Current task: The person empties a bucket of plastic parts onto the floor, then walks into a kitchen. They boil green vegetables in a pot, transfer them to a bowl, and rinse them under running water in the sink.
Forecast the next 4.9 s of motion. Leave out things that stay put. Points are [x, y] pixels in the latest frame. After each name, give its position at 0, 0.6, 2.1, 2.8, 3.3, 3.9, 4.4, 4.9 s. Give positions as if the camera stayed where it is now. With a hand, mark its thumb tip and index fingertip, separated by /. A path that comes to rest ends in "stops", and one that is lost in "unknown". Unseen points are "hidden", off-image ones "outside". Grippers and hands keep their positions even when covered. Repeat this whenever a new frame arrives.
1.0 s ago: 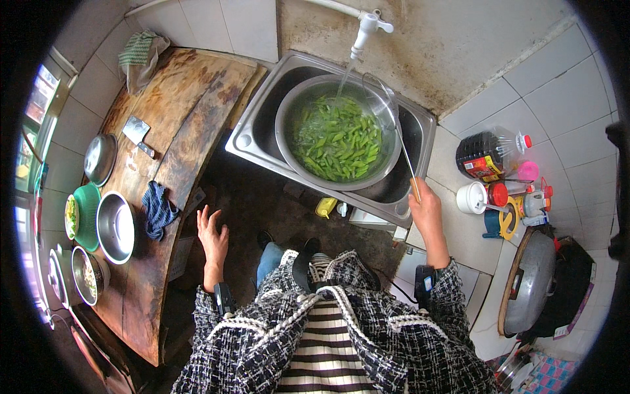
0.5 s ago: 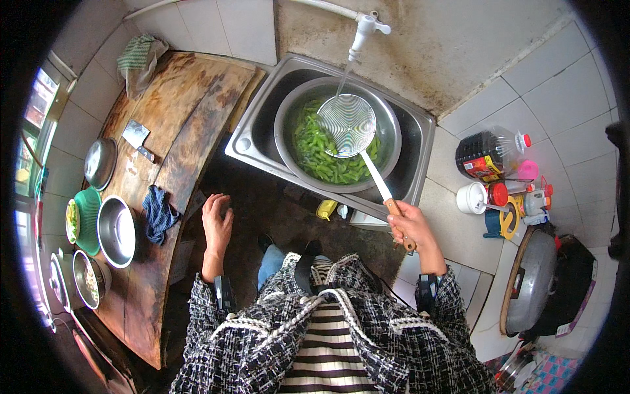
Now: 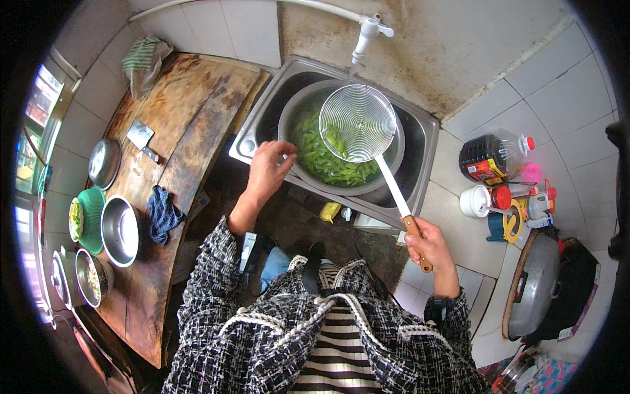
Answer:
wire skimmer with wooden handle: [374, 152] [371, 157] [378, 141] [375, 138] [389, 137] [357, 154] [332, 157] [359, 140]
green vegetable pieces: [331, 150] [331, 150] [331, 150] [331, 150] [331, 150] [316, 150] [310, 144] [324, 143]
left hand: [293, 158]/[292, 150] [336, 157]/[329, 150] [229, 204]/[231, 196] [223, 231]/[224, 225] [222, 232]/[223, 227] [224, 232]/[225, 228] [219, 231]/[220, 225] [141, 246]/[153, 242]
right hand: [406, 237]/[401, 221] [402, 246]/[399, 229] [408, 208]/[407, 195] [402, 212]/[404, 196] [409, 212]/[414, 194] [375, 223]/[374, 212] [359, 215]/[350, 208] [385, 218]/[390, 198]

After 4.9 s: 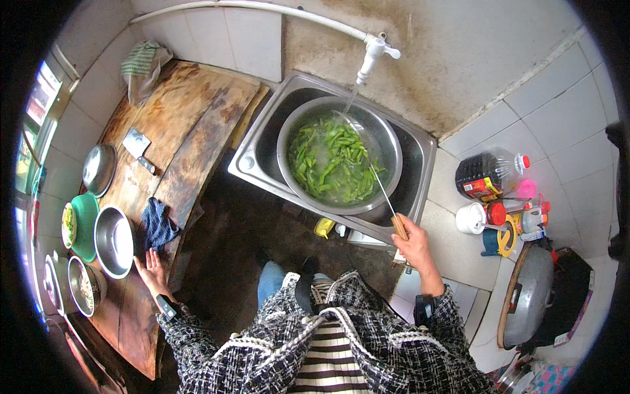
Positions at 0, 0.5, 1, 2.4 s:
wire skimmer with wooden handle: [368, 158] [391, 157] [337, 172] [375, 163]
empty stainless steel bowl: [114, 241] [115, 242] [112, 233] [254, 118]
green vegetable pieces: [332, 160] [334, 163] [318, 157] [355, 138]
left hand: [133, 257]/[145, 252] [128, 253]/[133, 247] [126, 252]/[129, 246] [230, 157]/[227, 148]
right hand: [393, 235]/[397, 215] [402, 227]/[406, 213] [359, 235]/[352, 228] [391, 233]/[385, 222]

